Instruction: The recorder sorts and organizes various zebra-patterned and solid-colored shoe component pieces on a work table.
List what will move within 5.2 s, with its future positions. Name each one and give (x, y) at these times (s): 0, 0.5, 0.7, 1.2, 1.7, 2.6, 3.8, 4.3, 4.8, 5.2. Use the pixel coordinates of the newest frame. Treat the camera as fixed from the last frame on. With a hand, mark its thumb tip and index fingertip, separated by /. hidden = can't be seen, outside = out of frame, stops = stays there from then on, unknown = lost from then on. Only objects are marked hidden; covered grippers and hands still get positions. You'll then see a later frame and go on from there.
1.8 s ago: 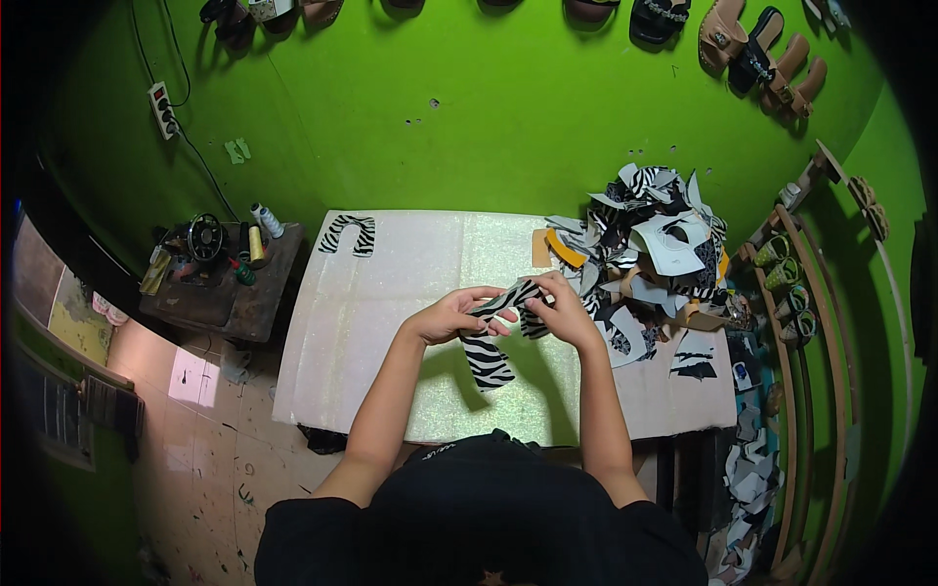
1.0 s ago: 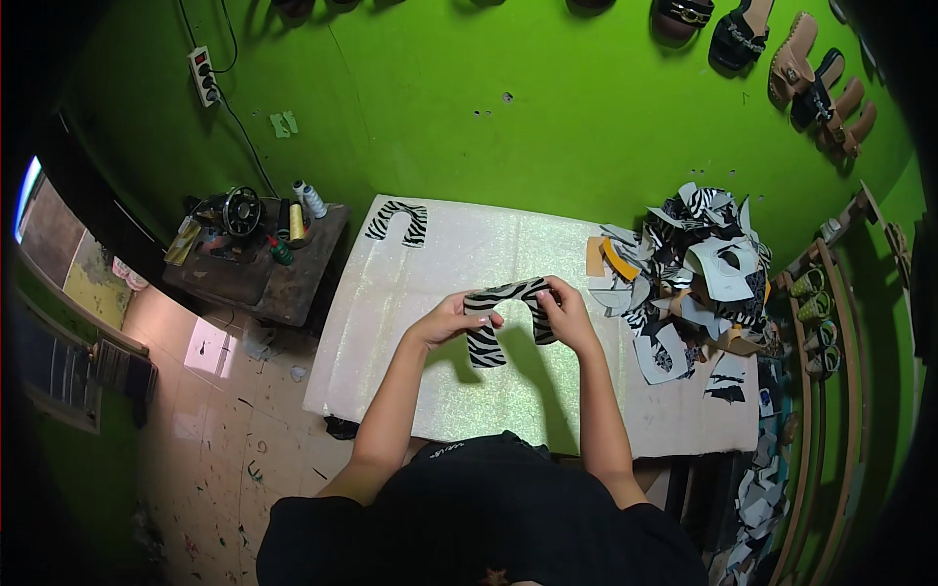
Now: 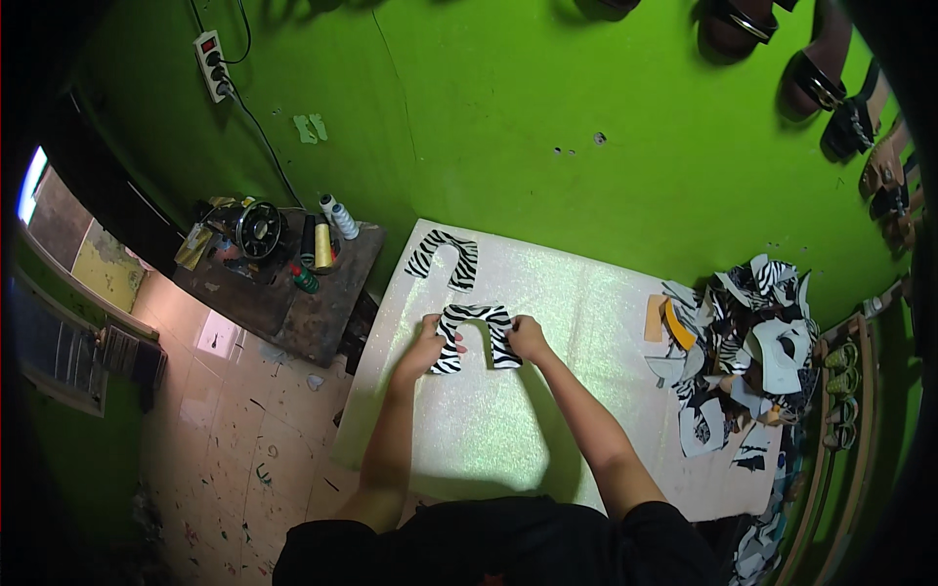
zebra-striped U-shaped piece: (475, 315) (450, 247) stops
dark patterned piece with pale backing: (781, 353) (781, 353) (781, 353) (781, 353) (781, 353) (781, 353) (781, 353) (779, 355) (783, 377) (781, 370)
left hand: (443, 339)/(444, 317) (412, 262)/(412, 257) (411, 251)/(409, 248) (428, 260)/(419, 247) (434, 270)/(426, 249) (566, 421)/(565, 397) (701, 393)/(712, 381) (709, 392)/(719, 383) (698, 403)/(702, 398) (700, 398)/(704, 391)
right hand: (505, 331)/(509, 329) (476, 265)/(487, 261) (469, 257)/(480, 254) (475, 268)/(484, 260) (457, 282)/(465, 263) (599, 420)/(599, 413) (733, 396)/(747, 381) (764, 380)/(778, 365) (781, 392)/(792, 373) (799, 393)/(799, 395)

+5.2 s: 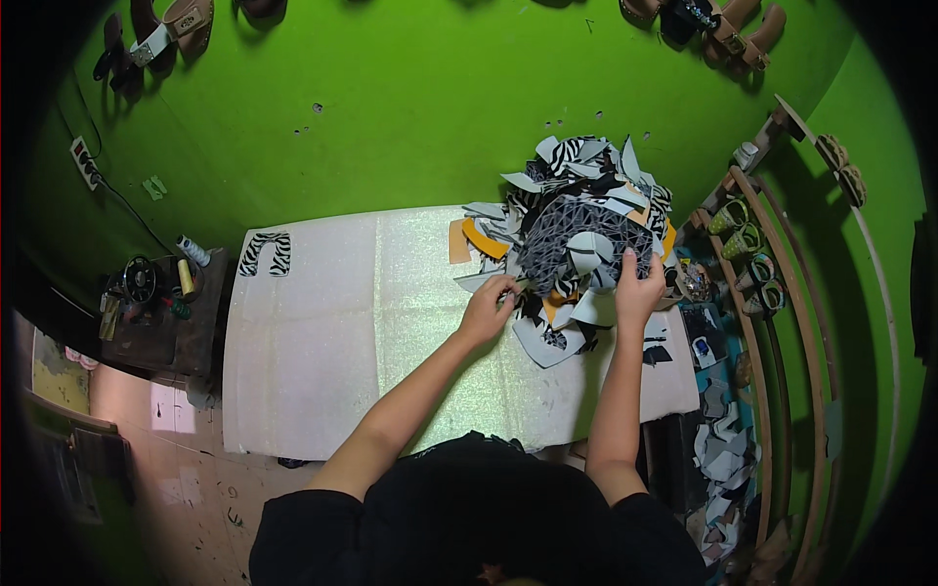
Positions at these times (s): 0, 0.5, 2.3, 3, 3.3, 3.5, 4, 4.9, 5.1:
dark patterned piece with pale backing: (583, 234) (617, 287) (608, 340) stops
zebra-striped piece with gray backing: hidden hidden (476, 343) (459, 321) (449, 317) (440, 307) (445, 325) (420, 331) (419, 322)
zebra-striped U-shaped piece: hidden hidden hidden (522, 314) (517, 319) (496, 321) (469, 325) (502, 317) (491, 325)
left hand: (512, 298)/(515, 290) (509, 285)/(511, 276) (480, 310)/(485, 323) (453, 313)/(456, 301) (440, 309)/(453, 301) (439, 314)/(443, 306) (431, 320)/(444, 310) (423, 330)/(428, 317) (420, 330)/(428, 307)
right hand: (629, 253)/(635, 257) (654, 302)/(664, 292) (553, 294)/(562, 283) (555, 288)/(534, 302) (545, 299)/(524, 290) (503, 318)/(505, 302) (478, 317)/(483, 313) (510, 306)/(512, 304) (500, 321)/(504, 311)

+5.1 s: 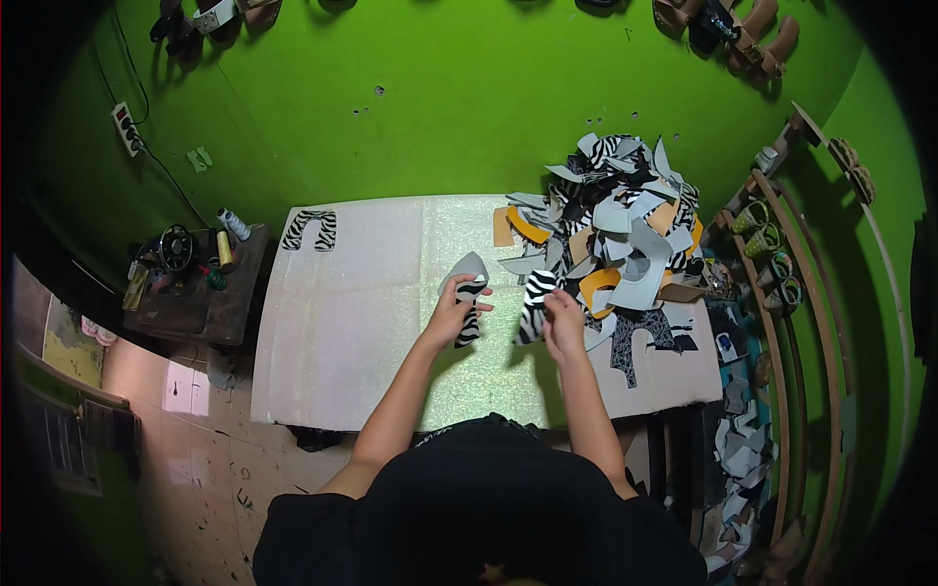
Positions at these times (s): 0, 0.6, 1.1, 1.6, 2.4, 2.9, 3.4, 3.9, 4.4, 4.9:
zebra-striped piece with gray backing: (469, 293) (483, 331) (461, 338) hidden hidden hidden hidden hidden hidden hidden
zebra-striped U-shaped piece: (536, 300) (499, 308) (480, 307) (440, 297) (358, 275) (354, 263) (338, 265) (327, 271) (312, 222) (318, 219)
left hand: (470, 301)/(478, 280) (493, 304)/(499, 292) (474, 301)/(483, 289) (427, 306)/(443, 282) (344, 290)/(353, 285) (338, 275)/(345, 267) (326, 277)/(331, 270) (316, 287)/(318, 281) (303, 244)/(305, 237) (305, 233)/(297, 231)
right hand: (546, 297)/(548, 289) (507, 315)/(518, 307) (514, 309)/(525, 293) (474, 303)/(475, 291) (401, 262)/(402, 264) (391, 283)/(388, 286) (371, 289)/(369, 290) (361, 283)/(368, 287) (342, 236)/(346, 238) (338, 236)/(347, 232)

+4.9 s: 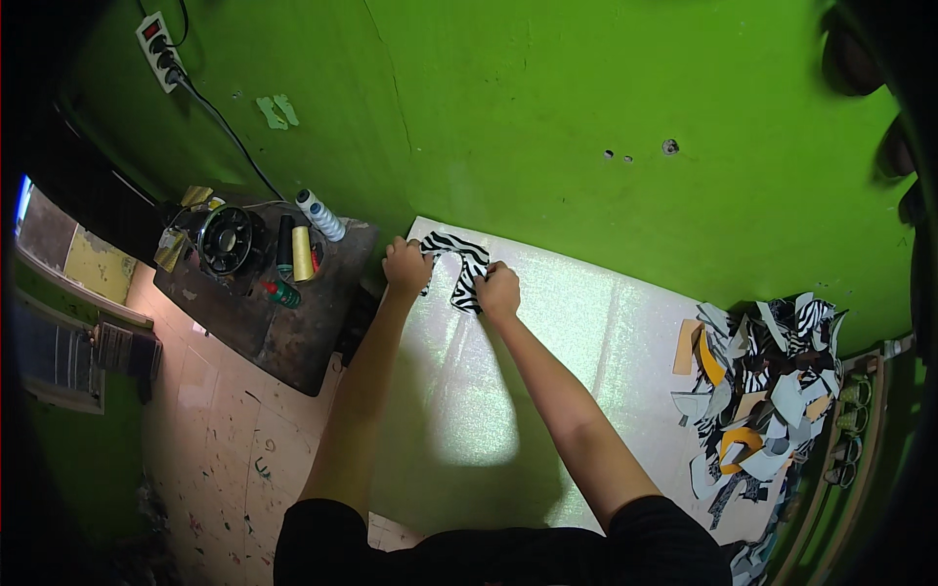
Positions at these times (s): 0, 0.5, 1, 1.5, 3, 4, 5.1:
yellow U-shaped pieces: (739, 439) (739, 439) (739, 439) (739, 439) (739, 439) (657, 457) (684, 472)
left hand: (430, 255)/(416, 246) (438, 270)/(424, 244) (435, 273)/(430, 242) (456, 316)/(441, 287) (690, 465)/(683, 454) (670, 439)/(667, 439) (694, 470)/(692, 472)
right hand: (479, 279)/(491, 274) (484, 276)/(494, 266) (472, 287)/(492, 271) (564, 405)/(558, 397) (732, 471)/(734, 470) (719, 417)/(742, 405) (712, 478)/(705, 478)

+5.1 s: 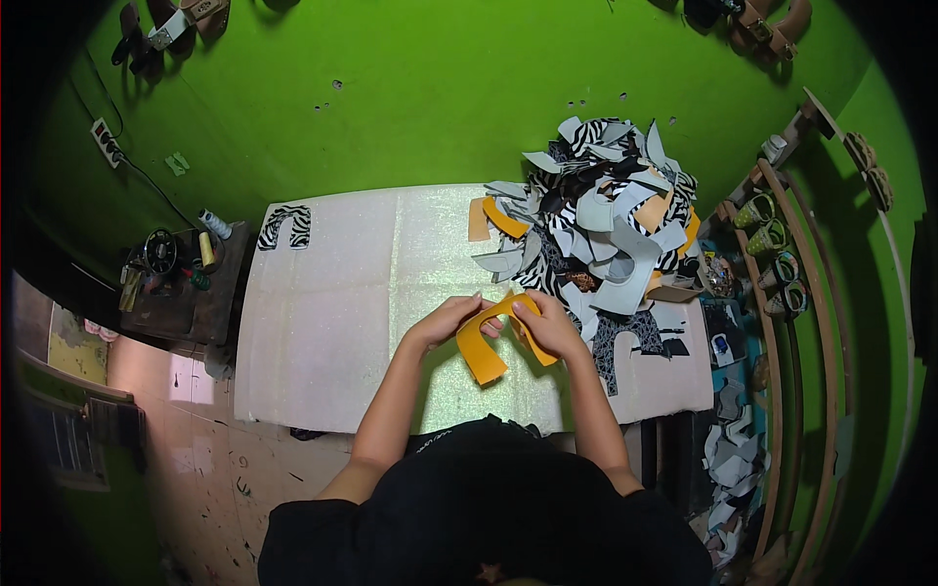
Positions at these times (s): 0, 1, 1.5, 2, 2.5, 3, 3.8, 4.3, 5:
yellow U-shaped pieces: (495, 315) (469, 309) (411, 314) (366, 320) (333, 306) (296, 287) (277, 265) stops
left hand: (483, 299)/(498, 309) (455, 313)/(473, 302) (388, 305)/(414, 303) (350, 314)/(371, 312) (328, 326)/(340, 317) (287, 304)/(291, 291) (271, 278)/(265, 267) (275, 291)/(269, 271) (273, 300)/(269, 284)
right hand: (516, 305)/(519, 313) (499, 301)/(501, 301) (442, 305)/(439, 281) (391, 307)/(396, 312) (363, 289)/(370, 301) (325, 300)/(332, 301) (299, 291)/(303, 271) (294, 302)/(302, 264) (296, 309)/(303, 273)

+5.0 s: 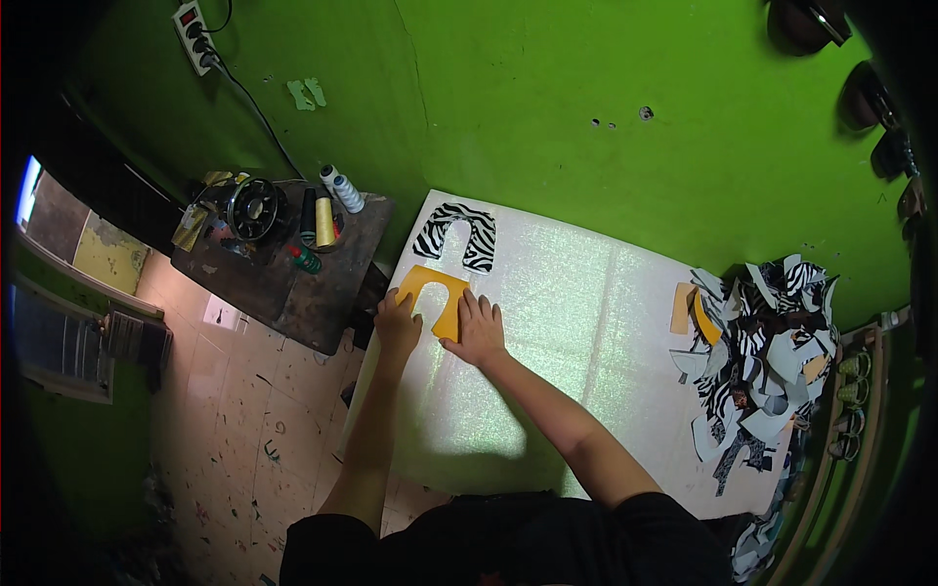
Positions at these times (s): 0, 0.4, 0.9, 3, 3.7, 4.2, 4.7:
yellow piece with tan backing: (703, 316) (703, 316) (703, 316) (738, 354) (716, 404) (736, 424) (719, 419)
tan-backed shoe piece: hidden hidden hidden (781, 417) (765, 428) (752, 444) (760, 441)
left hand: (412, 316)/(410, 295) (422, 318)/(410, 293) (548, 380)/(544, 350) (752, 367)/(749, 351) (740, 412)/(741, 398) (757, 437)/(759, 420) (732, 422)/(735, 412)
right hand: (447, 341)/(466, 298) (464, 332)/(470, 300) (621, 406)/(627, 394) (774, 420)/(778, 424) (777, 433)/(778, 431) (749, 443)/(751, 439) (775, 435)/(771, 434)

